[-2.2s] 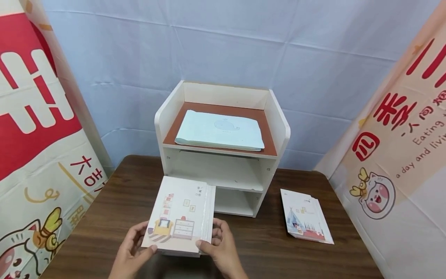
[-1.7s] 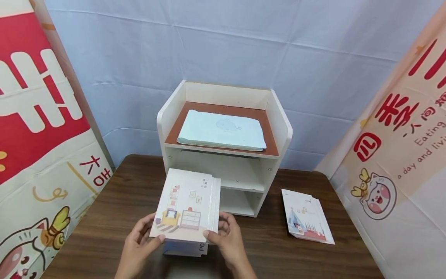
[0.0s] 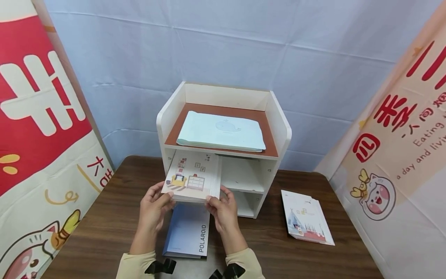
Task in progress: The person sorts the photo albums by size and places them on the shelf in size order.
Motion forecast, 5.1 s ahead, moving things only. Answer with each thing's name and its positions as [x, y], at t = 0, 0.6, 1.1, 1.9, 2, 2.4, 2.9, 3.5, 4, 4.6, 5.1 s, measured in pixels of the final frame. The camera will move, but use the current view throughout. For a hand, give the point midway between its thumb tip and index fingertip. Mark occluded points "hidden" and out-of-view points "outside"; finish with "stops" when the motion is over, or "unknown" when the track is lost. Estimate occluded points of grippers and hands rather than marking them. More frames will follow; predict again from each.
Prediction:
left hand: [174, 188] [176, 182] [177, 180] [177, 180] [176, 180] [177, 190] [178, 200] [183, 214] [196, 220] [212, 221] [226, 224]
right hand: [219, 192] [219, 187] [220, 186] [219, 186] [219, 187] [219, 195] [213, 209] [216, 217] [225, 226] [244, 225] [256, 226]

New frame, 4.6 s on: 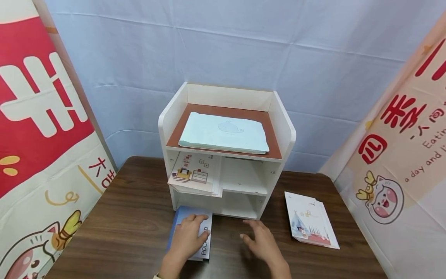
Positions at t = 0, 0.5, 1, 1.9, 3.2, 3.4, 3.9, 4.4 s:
left hand: [214, 224] [228, 226] [242, 228] [260, 234] [276, 231] [278, 231] [286, 232] [292, 236]
right hand: [247, 228] [259, 228] [270, 229] [292, 229] [315, 229] [318, 229] [329, 229] [333, 232]

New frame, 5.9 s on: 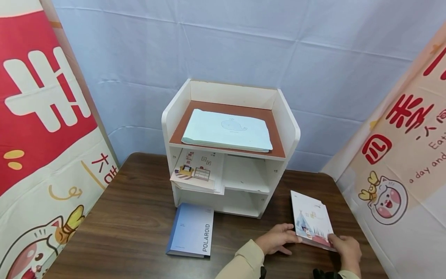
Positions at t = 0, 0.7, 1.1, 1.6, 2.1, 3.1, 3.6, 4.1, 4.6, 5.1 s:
white photo album with blue tent illustration: [312, 220] [311, 220] [310, 222] [309, 222] [308, 225] [304, 232] [299, 237] [296, 239] [289, 239] [278, 236]
left hand: [303, 232] [299, 224] [297, 226] [293, 227] [292, 230] [284, 242] [280, 251] [277, 255] [269, 257] [257, 252]

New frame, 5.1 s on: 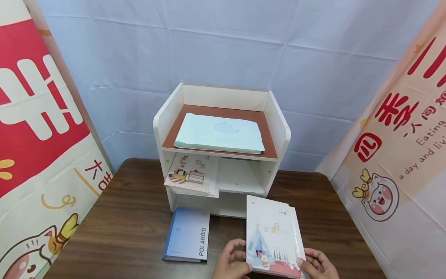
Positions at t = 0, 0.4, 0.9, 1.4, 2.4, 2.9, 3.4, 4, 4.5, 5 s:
white photo album with blue tent illustration: [273, 236] [266, 233] [254, 226] [245, 222] [238, 201] [240, 193] [241, 184] [240, 179] stops
left hand: [253, 254] [243, 250] [232, 244] [221, 240] [214, 224] [218, 212] [220, 199] [221, 189] [220, 188] [221, 192]
right hand: [304, 252] [295, 250] [284, 246] [275, 241] [267, 223] [268, 211] [268, 200] [267, 193] [264, 192] [263, 196]

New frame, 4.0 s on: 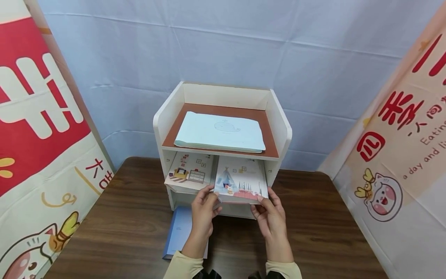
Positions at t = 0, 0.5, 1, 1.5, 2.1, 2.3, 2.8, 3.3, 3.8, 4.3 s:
left hand: [221, 189] [220, 188] [221, 192] [221, 192] [223, 203] [224, 208] [225, 215] [217, 224] [208, 231] [200, 233]
right hand: [268, 192] [265, 192] [264, 196] [263, 196] [261, 206] [257, 209] [247, 217] [239, 224] [234, 229] [223, 237]

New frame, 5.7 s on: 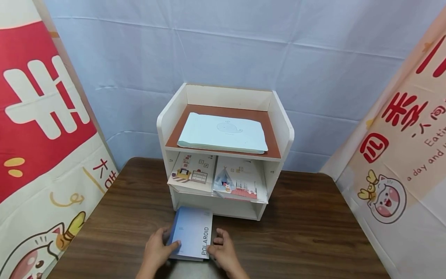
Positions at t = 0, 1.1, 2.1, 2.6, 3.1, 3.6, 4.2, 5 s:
blue Polaroid photo album: [192, 233] [191, 233] [192, 232] [194, 230] [196, 226] [197, 221] [199, 216] [197, 210]
left hand: [179, 235] [182, 241] [180, 240] [181, 242] [183, 237] [184, 231] [187, 223] [187, 220]
right hand: [218, 238] [212, 242] [214, 240] [216, 239] [217, 236] [217, 235] [218, 230] [216, 222]

